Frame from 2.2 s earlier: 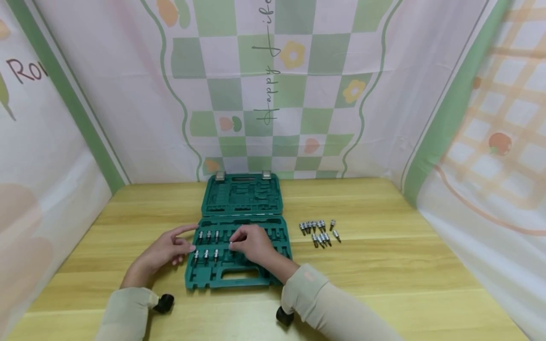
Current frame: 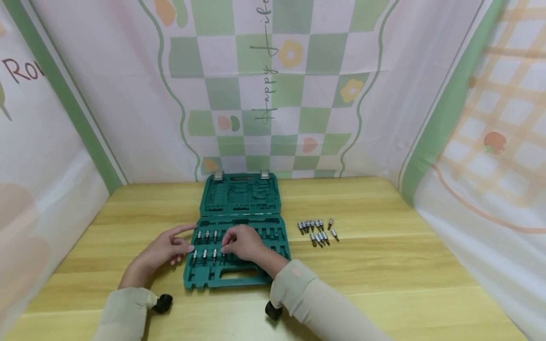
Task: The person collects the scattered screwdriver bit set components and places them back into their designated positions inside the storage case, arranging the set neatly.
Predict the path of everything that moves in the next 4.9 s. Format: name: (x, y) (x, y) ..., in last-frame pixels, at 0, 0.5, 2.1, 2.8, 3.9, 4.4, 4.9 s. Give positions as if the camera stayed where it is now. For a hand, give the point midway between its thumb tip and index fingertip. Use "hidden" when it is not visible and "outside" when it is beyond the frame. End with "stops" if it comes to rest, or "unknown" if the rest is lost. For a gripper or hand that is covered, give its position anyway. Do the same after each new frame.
right hand: (234, 248) (248, 234) (299, 214) (308, 221) stops

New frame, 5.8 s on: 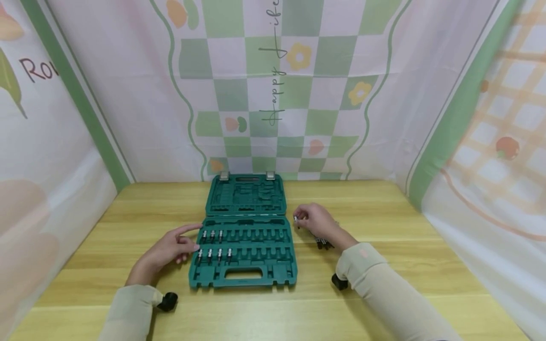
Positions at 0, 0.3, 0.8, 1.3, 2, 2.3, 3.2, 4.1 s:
silver socket screwdriver bit: (296, 222) (290, 220) (275, 220) (263, 224) (251, 226) (245, 229) (233, 231) (229, 234)
right hand: (305, 220) (299, 219) (285, 218) (273, 222) (261, 224) (255, 226) (241, 226) (239, 231)

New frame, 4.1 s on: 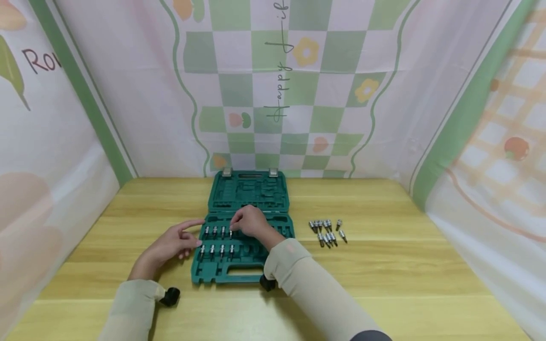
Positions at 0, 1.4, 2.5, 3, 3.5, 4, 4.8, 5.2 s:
right hand: (242, 228) (242, 228) (242, 228) (252, 222) (269, 217) (287, 219) (316, 217) (320, 219)

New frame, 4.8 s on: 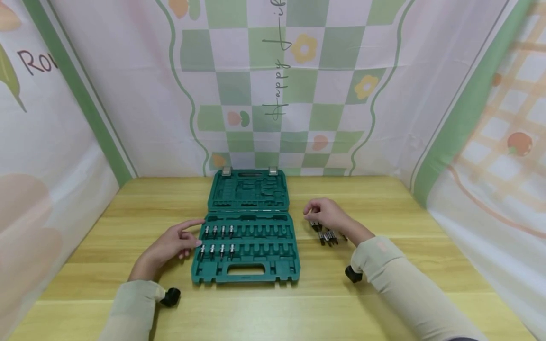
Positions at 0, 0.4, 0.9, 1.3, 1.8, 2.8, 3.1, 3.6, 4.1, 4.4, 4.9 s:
silver socket screwdriver bit: (313, 225) (313, 225) (312, 224) (312, 223) (309, 221) (295, 212) (288, 212) (274, 214) (260, 220) (253, 222) (251, 223)
right hand: (316, 216) (321, 218) (323, 222) (322, 222) (320, 220) (305, 210) (298, 209) (285, 211) (271, 217) (264, 221) (261, 220)

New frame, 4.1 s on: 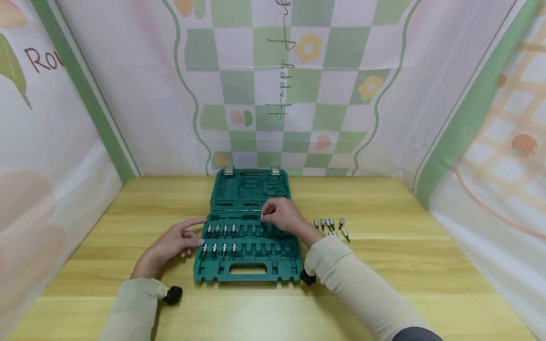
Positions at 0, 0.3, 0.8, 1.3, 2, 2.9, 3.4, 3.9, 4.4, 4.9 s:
silver socket screwdriver bit: (262, 220) (256, 222) (253, 222) (244, 227) stops
right hand: (273, 217) (267, 220) (263, 220) (254, 224) (252, 226) (252, 226) (255, 224) (266, 218) (284, 210) (300, 207)

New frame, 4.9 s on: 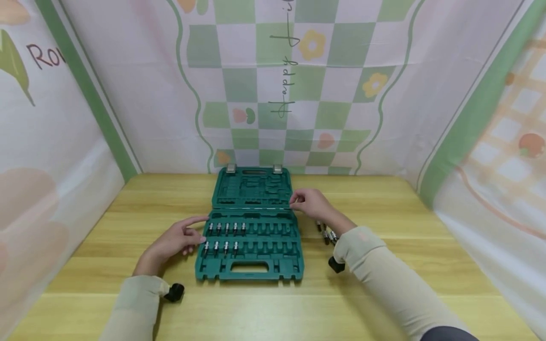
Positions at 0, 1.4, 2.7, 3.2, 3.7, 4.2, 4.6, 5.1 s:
silver socket screwdriver bit: (319, 225) (319, 225) (314, 221) (307, 217) (297, 213) (287, 213) (276, 217) (263, 225)
right hand: (302, 206) (328, 219) (324, 220) (316, 214) (307, 209) (297, 210) (286, 213) (273, 219)

